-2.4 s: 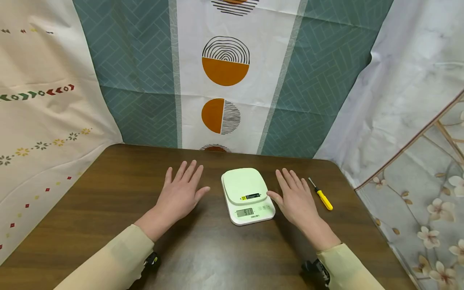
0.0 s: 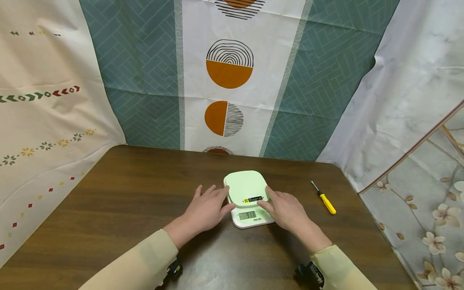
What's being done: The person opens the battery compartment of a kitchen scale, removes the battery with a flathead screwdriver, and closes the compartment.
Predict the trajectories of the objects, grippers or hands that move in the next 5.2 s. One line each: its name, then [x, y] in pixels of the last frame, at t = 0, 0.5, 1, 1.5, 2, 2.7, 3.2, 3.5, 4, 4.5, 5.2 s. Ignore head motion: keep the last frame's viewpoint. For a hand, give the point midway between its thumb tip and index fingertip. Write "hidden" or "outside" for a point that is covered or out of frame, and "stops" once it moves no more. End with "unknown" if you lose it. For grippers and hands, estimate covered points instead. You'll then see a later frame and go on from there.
pale green and white kitchen scale: [249, 199] [249, 199] [249, 199] [248, 198] [243, 198] [237, 199] stops
left hand: [229, 197] [233, 201] [234, 202] [233, 202] [229, 200] [223, 198] [217, 190] stops
right hand: [261, 196] [260, 197] [259, 198] [258, 199] [254, 200] [247, 203] [254, 192] [255, 190] [252, 195] [250, 196] [247, 191]

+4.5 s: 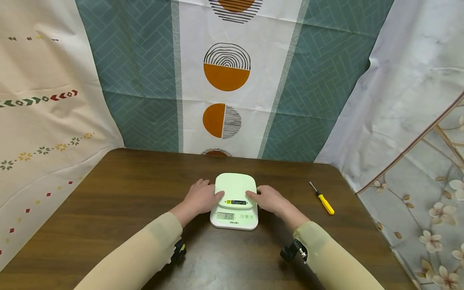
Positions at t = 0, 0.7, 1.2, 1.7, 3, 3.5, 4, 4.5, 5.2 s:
pale green and white kitchen scale: [235, 201] [233, 198] [233, 192] [232, 182] [235, 168] [234, 168] [233, 172] [235, 176] [233, 184]
small white battery cover: hidden hidden hidden hidden hidden hidden hidden [224, 172] [222, 184]
left hand: [215, 192] [215, 191] [217, 185] [215, 175] [216, 163] [214, 165] [216, 171] [218, 178] [217, 187]
right hand: [249, 197] [246, 192] [244, 185] [246, 174] [250, 165] [252, 166] [252, 167] [252, 173] [249, 184]

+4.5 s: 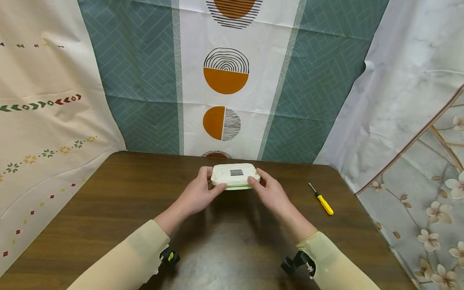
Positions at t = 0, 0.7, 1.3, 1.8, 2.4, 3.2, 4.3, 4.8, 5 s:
pale green and white kitchen scale: [235, 176] [233, 185] [232, 188] [231, 192] [232, 193] stops
small white battery cover: [224, 173] [222, 184] [221, 189] [220, 193] [220, 195] hidden [224, 198] stops
left hand: [218, 178] [217, 188] [217, 193] [218, 200] [217, 195] [221, 179] [216, 185] [213, 190] [213, 192]
right hand: [251, 174] [249, 185] [247, 191] [247, 195] [245, 200] [236, 221] [246, 221] [247, 215] [248, 213]

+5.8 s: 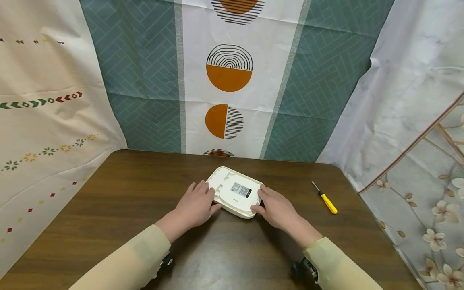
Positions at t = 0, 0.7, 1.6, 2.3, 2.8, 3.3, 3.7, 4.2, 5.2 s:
left hand: [213, 202] [213, 209] [211, 214] [212, 202] [215, 191] [216, 191] unknown
right hand: [254, 200] [254, 194] [252, 192] [252, 193] [245, 197] [239, 199] [237, 199] stops

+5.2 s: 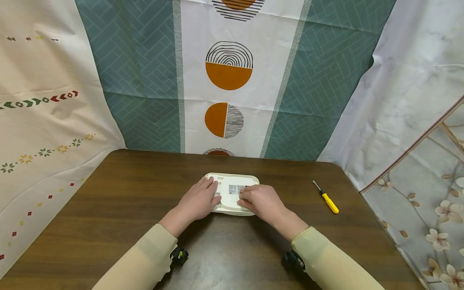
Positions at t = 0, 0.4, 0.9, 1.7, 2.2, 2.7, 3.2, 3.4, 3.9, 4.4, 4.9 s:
small white battery cover: [237, 199] [237, 198] [237, 198] [237, 198] [237, 198] [237, 198] [238, 198] [239, 198] [242, 193] [251, 190] [269, 185]
right hand: [238, 203] [237, 201] [237, 201] [240, 201] [238, 203] [238, 203] [238, 202] [238, 202] [240, 197] [249, 193] [267, 188]

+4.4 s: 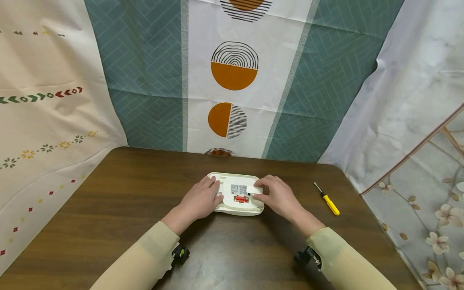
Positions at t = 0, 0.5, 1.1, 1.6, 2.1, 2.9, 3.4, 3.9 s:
small white battery cover: [254, 190] [271, 186] [281, 185] [285, 185] stops
right hand: [252, 193] [269, 189] [279, 187] [283, 188] [284, 189] [282, 184] [291, 190] [289, 195]

